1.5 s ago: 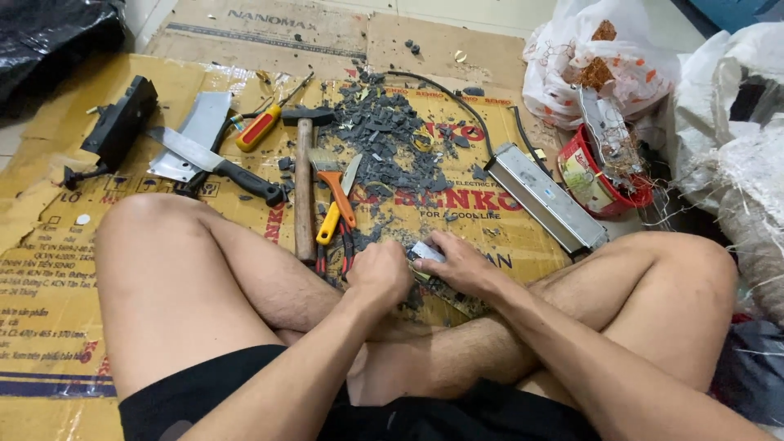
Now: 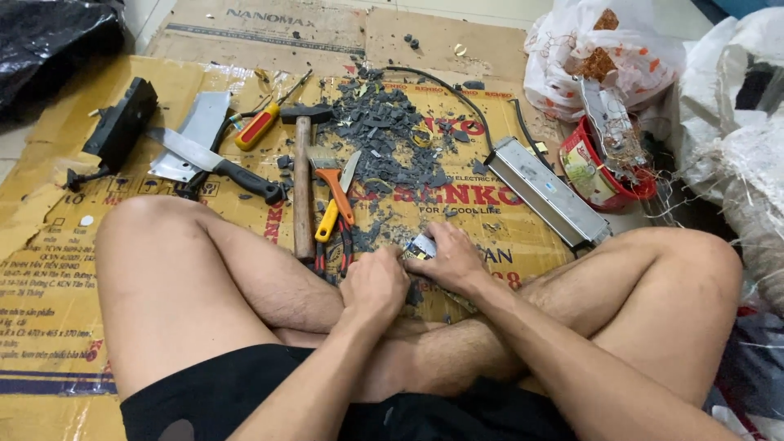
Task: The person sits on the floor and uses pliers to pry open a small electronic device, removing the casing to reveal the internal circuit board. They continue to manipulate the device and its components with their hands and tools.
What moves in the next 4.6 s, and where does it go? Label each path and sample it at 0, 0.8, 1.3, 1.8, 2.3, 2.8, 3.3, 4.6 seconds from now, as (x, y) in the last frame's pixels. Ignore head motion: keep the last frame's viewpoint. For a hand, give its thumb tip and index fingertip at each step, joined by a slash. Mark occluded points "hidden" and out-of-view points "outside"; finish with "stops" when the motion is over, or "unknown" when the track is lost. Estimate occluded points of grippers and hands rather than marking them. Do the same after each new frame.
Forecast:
circuit board with metal heat sink: (424, 255) (424, 250) (411, 253) (416, 252) (440, 228) (449, 248) (455, 250) (418, 247)
red and black pliers: (333, 247) (333, 247) (333, 247) (333, 247) (345, 208) (368, 211) (384, 227) (344, 239)
left hand: (397, 262)/(404, 267) (383, 266)/(385, 263) (362, 223)/(359, 219) (323, 199)/(316, 196) (360, 226)/(325, 211) (361, 232)/(355, 228) (366, 242)/(368, 237) (349, 236)/(347, 236)
right hand: (404, 266)/(426, 244) (409, 260)/(424, 236) (403, 258)/(410, 240) (403, 258)/(414, 237) (421, 238)/(445, 216) (439, 213)/(442, 228) (447, 216)/(449, 220) (415, 260)/(422, 236)

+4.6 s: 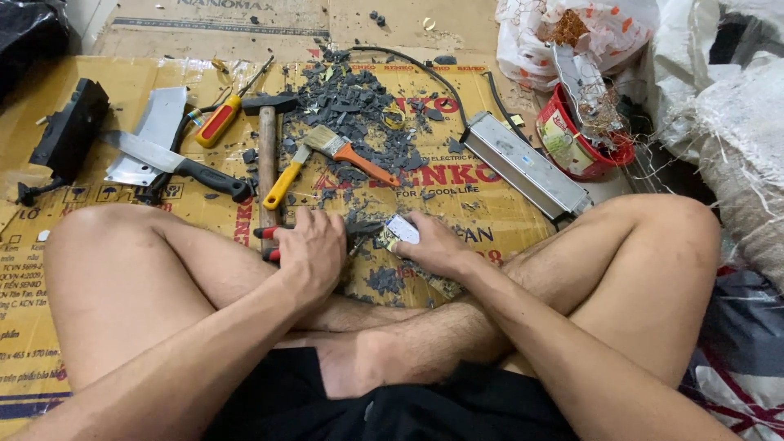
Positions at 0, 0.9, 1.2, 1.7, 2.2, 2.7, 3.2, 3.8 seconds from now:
circuit board with metal heat sink: (397, 238) (402, 237) (404, 236) (402, 237) (416, 196) (416, 200) (417, 205) (410, 208)
red and black pliers: (321, 235) (329, 219) (331, 213) (373, 227) (368, 232) (372, 200) (350, 204) (342, 209)
left hand: (325, 232)/(325, 232) (333, 224)/(331, 212) (341, 219)/(336, 206) (350, 227)/(342, 239) (387, 229)/(384, 239) (365, 222)/(354, 225) (349, 201)/(343, 203) (344, 205)/(334, 208)
right hand: (394, 251)/(401, 226) (394, 252)/(404, 227) (397, 249)/(406, 228) (397, 249)/(405, 227) (412, 203)/(420, 179) (410, 209)/(417, 180) (406, 217)/(416, 187) (410, 214)/(410, 188)

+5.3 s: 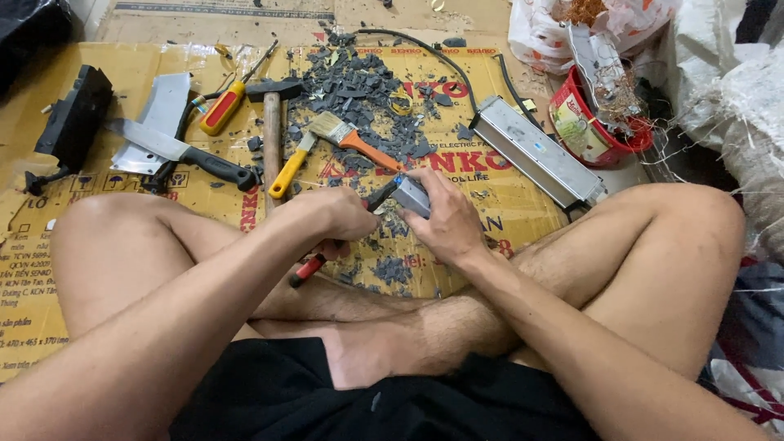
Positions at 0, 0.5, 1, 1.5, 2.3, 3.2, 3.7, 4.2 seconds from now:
circuit board with metal heat sink: (413, 198) (412, 201) (414, 203) (407, 216) (417, 223) stops
red and black pliers: (349, 223) (349, 223) (376, 206) (331, 222) (315, 192) (300, 206) stops
small screwdriver with amber handle: (347, 256) (347, 256) (347, 256) (347, 256) (347, 256) (362, 240) stops
left hand: (361, 223)/(351, 241) (362, 224)/(350, 242) (362, 219)/(353, 226) (326, 218)/(321, 222) (319, 200)/(306, 181) (358, 244)/(367, 242) (351, 245)/(366, 244) (365, 246)/(375, 243)
right hand: (401, 212)/(406, 177) (402, 213)/(407, 181) (407, 212)/(406, 181) (402, 228)/(402, 198) (413, 220)/(410, 206) (397, 236)/(405, 211) (404, 240)/(404, 214) (408, 239)/(407, 214)

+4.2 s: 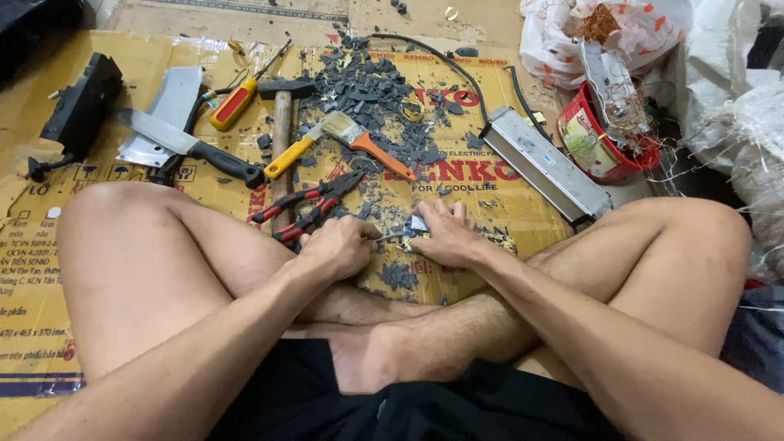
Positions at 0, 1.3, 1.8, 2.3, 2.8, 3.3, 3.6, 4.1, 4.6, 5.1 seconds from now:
circuit board with metal heat sink: (420, 229) (424, 228) (478, 240) (479, 240) (480, 242) (479, 242) (428, 226) (434, 230) stops
red and black pliers: (311, 203) (311, 203) (305, 201) (331, 192) (342, 216) (340, 213) (350, 215) (360, 218) (400, 224) (377, 252)
small screwdriver with amber handle: (377, 240) (402, 234) (364, 229) stops
left hand: (374, 246)/(383, 244) (393, 241)/(399, 247) (344, 201)/(341, 189) (309, 199)/(315, 183) (320, 213)/(328, 199) (337, 210)/(342, 202) (344, 211)/(351, 204) (352, 216)/(355, 208) (372, 256)/(365, 259) (389, 262)/(385, 268)
right hand: (413, 242)/(414, 217) (415, 232)/(420, 218) (412, 229)/(413, 220) (414, 226)/(410, 218) (416, 223)/(409, 220) (412, 222)/(414, 214) (410, 227)/(413, 210) (412, 239)/(424, 216) (414, 238)/(424, 215) (415, 231)/(426, 207)

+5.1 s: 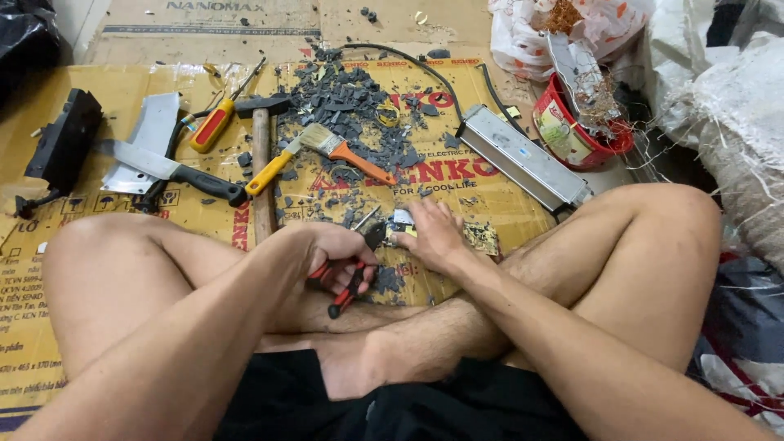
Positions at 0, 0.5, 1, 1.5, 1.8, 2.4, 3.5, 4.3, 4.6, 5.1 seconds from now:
circuit board with metal heat sink: (419, 229) (404, 220) (405, 217) (408, 219) (401, 224) (400, 229) (400, 231) (400, 231) (401, 233) (434, 249)
red and black pliers: (355, 260) (342, 251) (352, 251) (382, 222) (348, 231) (336, 233) (331, 239) (352, 267) (374, 263) (395, 220)
left hand: (371, 268)/(367, 275) (371, 263)/(357, 259) (373, 248)/(369, 252) (372, 239)/(363, 240) (342, 233)/(342, 217) (329, 236)/(339, 219) (347, 235)/(337, 231) (372, 257)/(371, 267) (392, 252)/(391, 263) (395, 249)/(386, 241)
right hand: (395, 234)/(404, 209) (393, 227)/(411, 201) (395, 225)/(409, 201) (396, 225)/(412, 203) (386, 235)/(404, 210) (386, 251)/(400, 220) (384, 252)/(401, 221) (386, 244)/(398, 216) (390, 245)/(402, 214) (445, 175)/(419, 204)

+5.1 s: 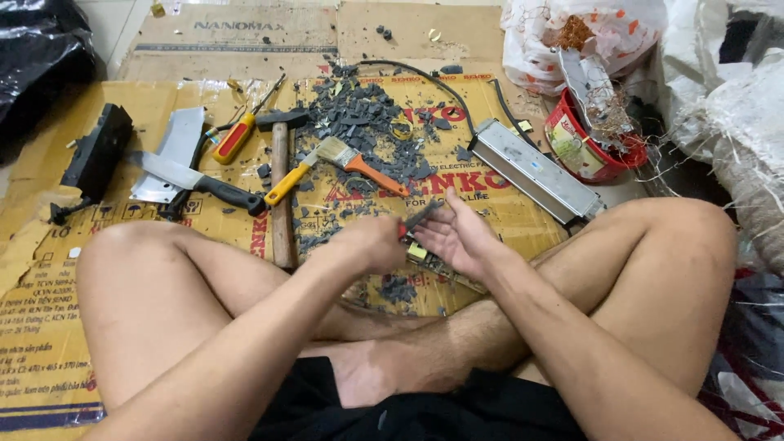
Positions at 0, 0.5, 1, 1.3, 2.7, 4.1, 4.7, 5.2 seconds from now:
circuit board with metal heat sink: (435, 261) (435, 261) (435, 261) (415, 245) (426, 250) (426, 250) (426, 249) (431, 246)
red and black pliers: (404, 228) (343, 222) (336, 240) (294, 200) (319, 212) stops
small screwdriver with amber handle: (378, 232) (378, 232) (378, 232) (378, 232) (378, 264) (369, 269) (388, 264) hidden
left hand: (404, 256)/(395, 248) (356, 224)/(355, 227) (359, 232)/(350, 245) (321, 215)/(283, 200) (383, 263)/(388, 270) (382, 272)/(386, 274) (394, 261)/(399, 262) (414, 249)/(413, 257)
right hand: (454, 184)/(428, 213) (489, 183)/(498, 168) (486, 187)/(481, 184) (408, 265)/(420, 231) (418, 270)/(420, 234) (416, 275)/(420, 238) (419, 272)/(425, 239) (428, 264)/(428, 235)

